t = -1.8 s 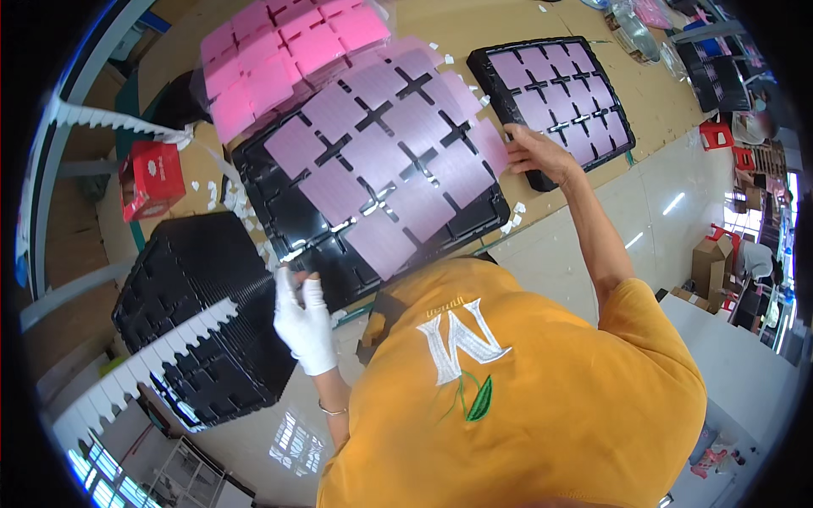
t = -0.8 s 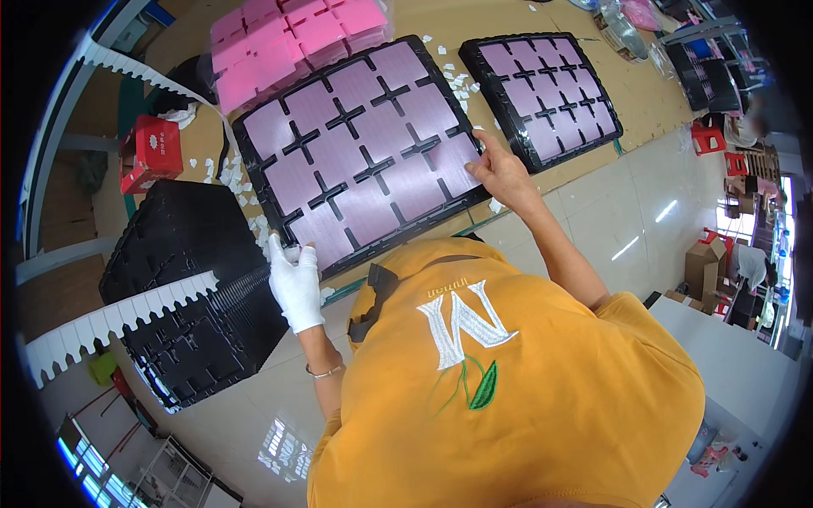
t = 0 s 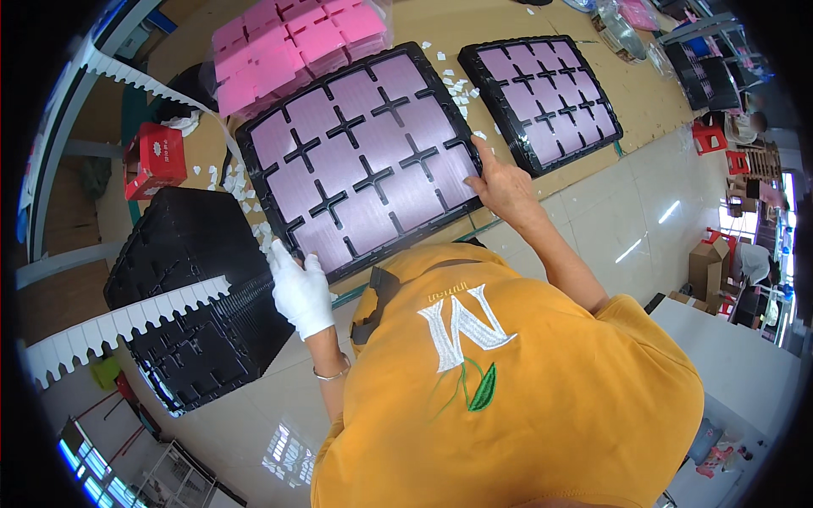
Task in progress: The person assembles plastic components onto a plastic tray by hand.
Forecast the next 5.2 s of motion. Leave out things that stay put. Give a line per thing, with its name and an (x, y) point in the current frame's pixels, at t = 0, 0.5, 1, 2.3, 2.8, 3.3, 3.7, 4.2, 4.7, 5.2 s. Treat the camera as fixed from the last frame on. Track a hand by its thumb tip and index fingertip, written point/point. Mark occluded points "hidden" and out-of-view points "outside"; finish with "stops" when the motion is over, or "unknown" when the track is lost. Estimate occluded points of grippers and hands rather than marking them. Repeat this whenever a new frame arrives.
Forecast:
pink slotted plastic sheet: (360, 156) (357, 155) (357, 155) (357, 155) (357, 155) (356, 150) (411, 127) (558, 97) (553, 89) (553, 89)
black plastic tray: (360, 157) (360, 157) (360, 157) (360, 157) (360, 157) (357, 152) (409, 132) (555, 99) (550, 90) (550, 90)
left hand: (308, 258)/(279, 244) (337, 274)/(306, 253) (335, 283)/(307, 264) (299, 157)/(277, 145) (304, 145)/(278, 132) (260, 199)/(259, 193) (264, 186)/(262, 177) (479, 119)/(468, 115) (482, 125)/(457, 118) (229, 151)/(209, 151)
right hand: (473, 184)/(480, 142) (476, 202)/(474, 171) (459, 215)/(469, 176) (400, 99)/(403, 73) (385, 106)/(398, 76) (458, 107)/(460, 100) (503, 99)/(499, 101) (595, 96)/(593, 98) (592, 93)/(592, 96) (552, 71)/(549, 63)

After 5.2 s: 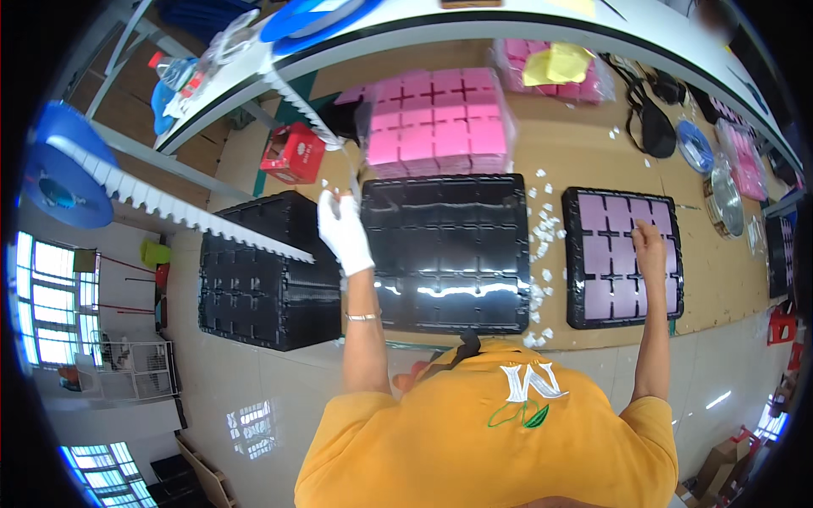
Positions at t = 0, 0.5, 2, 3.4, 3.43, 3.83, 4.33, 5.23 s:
strip of white adhesive tabs: (318, 124) (328, 145) (289, 170) (291, 167) (288, 165) (281, 148) (297, 143) (291, 137)
small white adhesive tab: hidden hidden (398, 203) (375, 209) stops
small white adhesive tab: hidden hidden hidden hidden hidden (300, 165) (349, 168) (368, 297)
left hand: (348, 197)/(334, 186) (357, 176)/(353, 167) (309, 208)/(324, 209) (298, 199)/(314, 202) (299, 200)/(314, 203) (292, 203)/(306, 208) (299, 203)/(307, 201) (308, 202)/(320, 208)
right hand: (636, 232)/(636, 223) (435, 184)/(434, 171) (391, 194)/(390, 184) (330, 186)/(328, 185) (322, 182)/(321, 182) (292, 179)/(299, 185) (346, 174)/(358, 175) (465, 181)/(465, 173)

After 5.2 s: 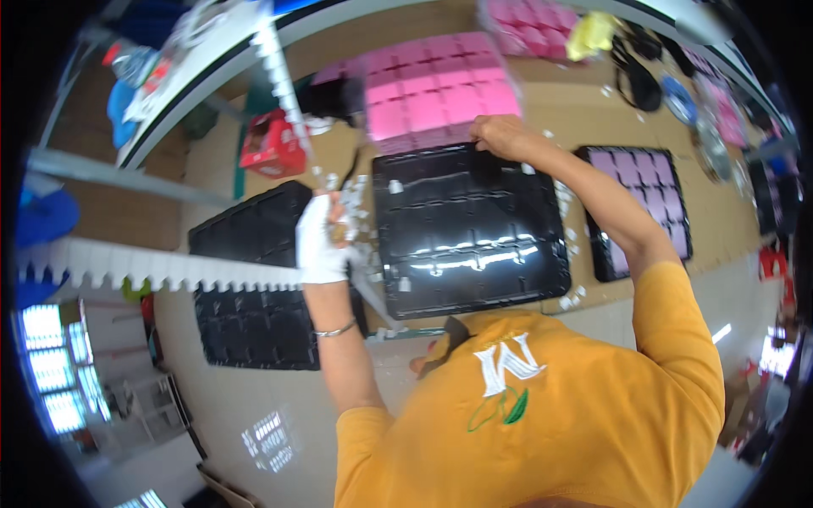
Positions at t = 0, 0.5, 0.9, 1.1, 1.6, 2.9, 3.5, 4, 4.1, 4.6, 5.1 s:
strip of white adhesive tabs: (295, 117) (287, 127) (280, 111) (285, 111) (343, 127) stops
small white adhesive tab: hidden hidden hidden (300, 148) (484, 219) hidden (543, 266) stops
left hand: (320, 191)/(336, 196) (317, 203)/(335, 209) (312, 199)/(331, 206) (310, 199)/(328, 203) (294, 205)/(268, 198) (394, 299)/(399, 280) (391, 294)/(391, 285) (389, 287)/(388, 281) (388, 286)/(387, 277) (397, 288)/(397, 278) (394, 287)/(396, 278)
right hand: (482, 150)/(480, 141) (302, 152)/(305, 165) (301, 159)/(310, 165) (302, 159)/(316, 161) (489, 225)/(491, 211) (559, 276)/(548, 257) (559, 269)/(555, 262) (554, 265)/(547, 262) stops

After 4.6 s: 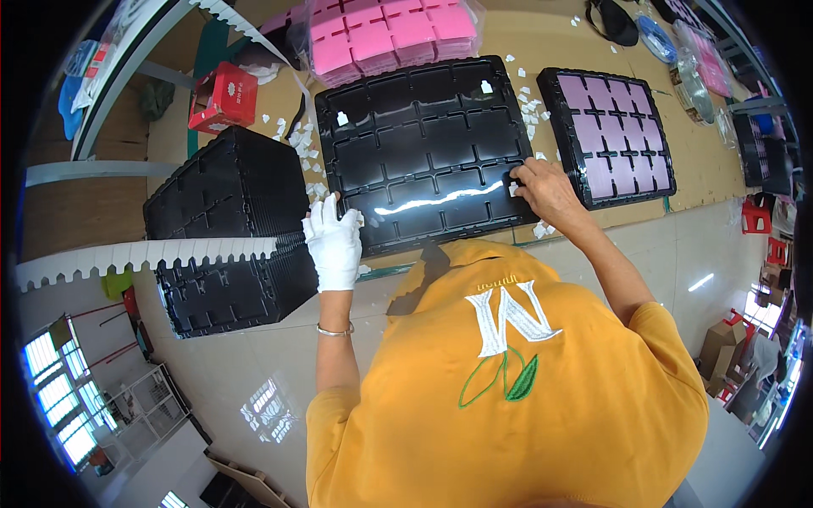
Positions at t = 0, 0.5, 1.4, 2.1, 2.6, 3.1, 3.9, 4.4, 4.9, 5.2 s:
small white adhesive tab: (513, 189) (513, 189) (513, 189) (510, 186) (526, 174) hidden hidden hidden hidden hidden
left hand: (354, 224)/(352, 213) (351, 223)/(351, 213) (351, 220)/(350, 213) (348, 213)/(345, 206) (345, 218)/(346, 202) (359, 220)/(356, 213) (313, 209)/(309, 201) (328, 131)/(330, 122) (328, 127)/(331, 119) (337, 120)/(337, 115)
right hand: (523, 192)/(518, 181) (523, 192)/(517, 180) (520, 192)/(516, 183) (516, 182)/(514, 179) (538, 169)/(538, 167) (542, 140)/(542, 128) (551, 138)/(553, 124) (503, 83)/(493, 83) (496, 86)/(490, 85) (493, 88)/(493, 84)

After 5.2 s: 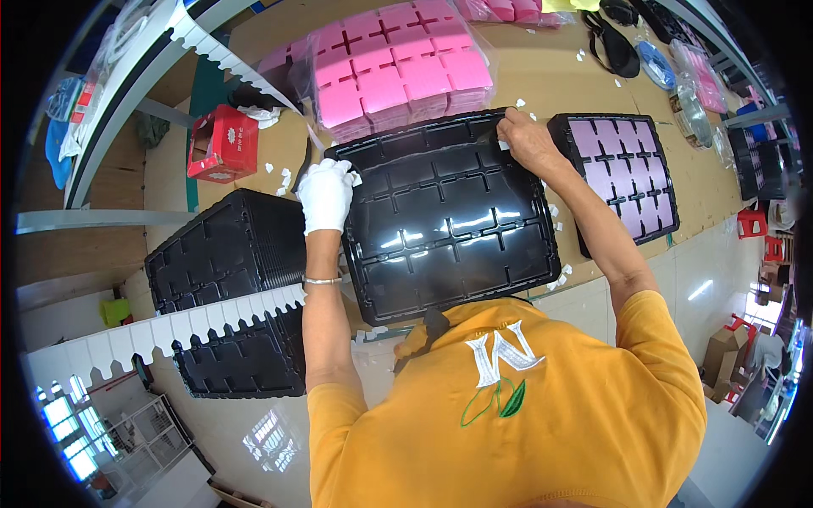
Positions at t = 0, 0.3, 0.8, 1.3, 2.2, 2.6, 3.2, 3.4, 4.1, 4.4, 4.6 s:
left hand: (348, 175)/(347, 170) (348, 172)/(346, 173) (349, 176)/(348, 170) (347, 174)/(349, 171) (304, 199)/(297, 190) (310, 210)/(309, 191) (338, 209)/(340, 192) (350, 204)/(354, 189) (254, 93)/(244, 94) (254, 73)/(250, 73) (265, 69)/(260, 66)
right hand: (506, 138)/(506, 134) (508, 139)/(505, 133) (509, 138)/(506, 136) (510, 140)/(507, 136) (504, 140)/(498, 135) (510, 142)/(506, 136) (507, 139)/(507, 139) (518, 152)/(518, 153) (502, 52)/(499, 41) (523, 84)/(521, 76) (568, 115)/(566, 110)

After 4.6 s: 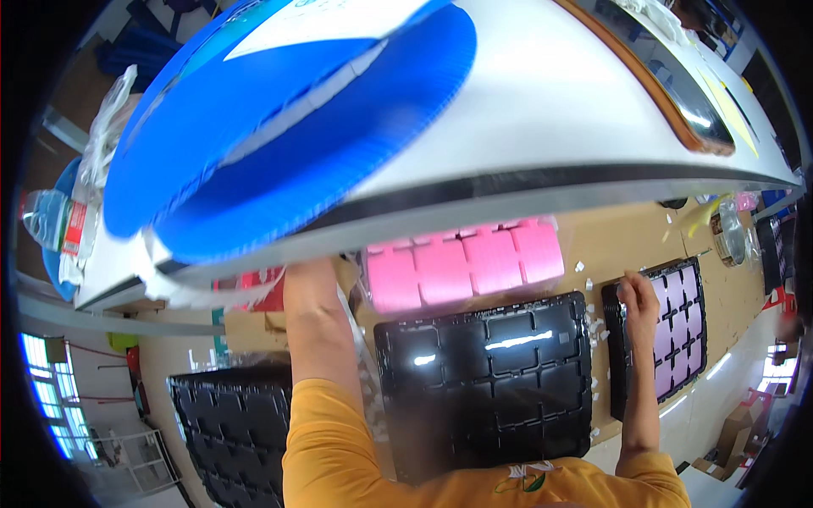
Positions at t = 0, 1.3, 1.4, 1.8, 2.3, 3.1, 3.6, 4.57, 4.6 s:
pink slotted plastic sheet: hidden (463, 282) (478, 299) (460, 312) (443, 333) (511, 335) (513, 361) (541, 361) (541, 361)
left hand: (303, 182)/(297, 176) (422, 351)/(416, 323) (450, 357)/(437, 334) (447, 335)/(445, 311) (416, 354)/(421, 324) (454, 369)/(458, 342) (472, 354)/(467, 331) (499, 363)/(488, 340) (499, 363)/(487, 340)
right hand: (626, 284)/(625, 276) (495, 280)/(499, 251) (497, 283)/(499, 256) (462, 330)/(447, 314) (512, 307)/(467, 315) (477, 366)/(478, 361) (485, 346)/(485, 345) (518, 402)/(533, 353) (520, 401)/(534, 352)

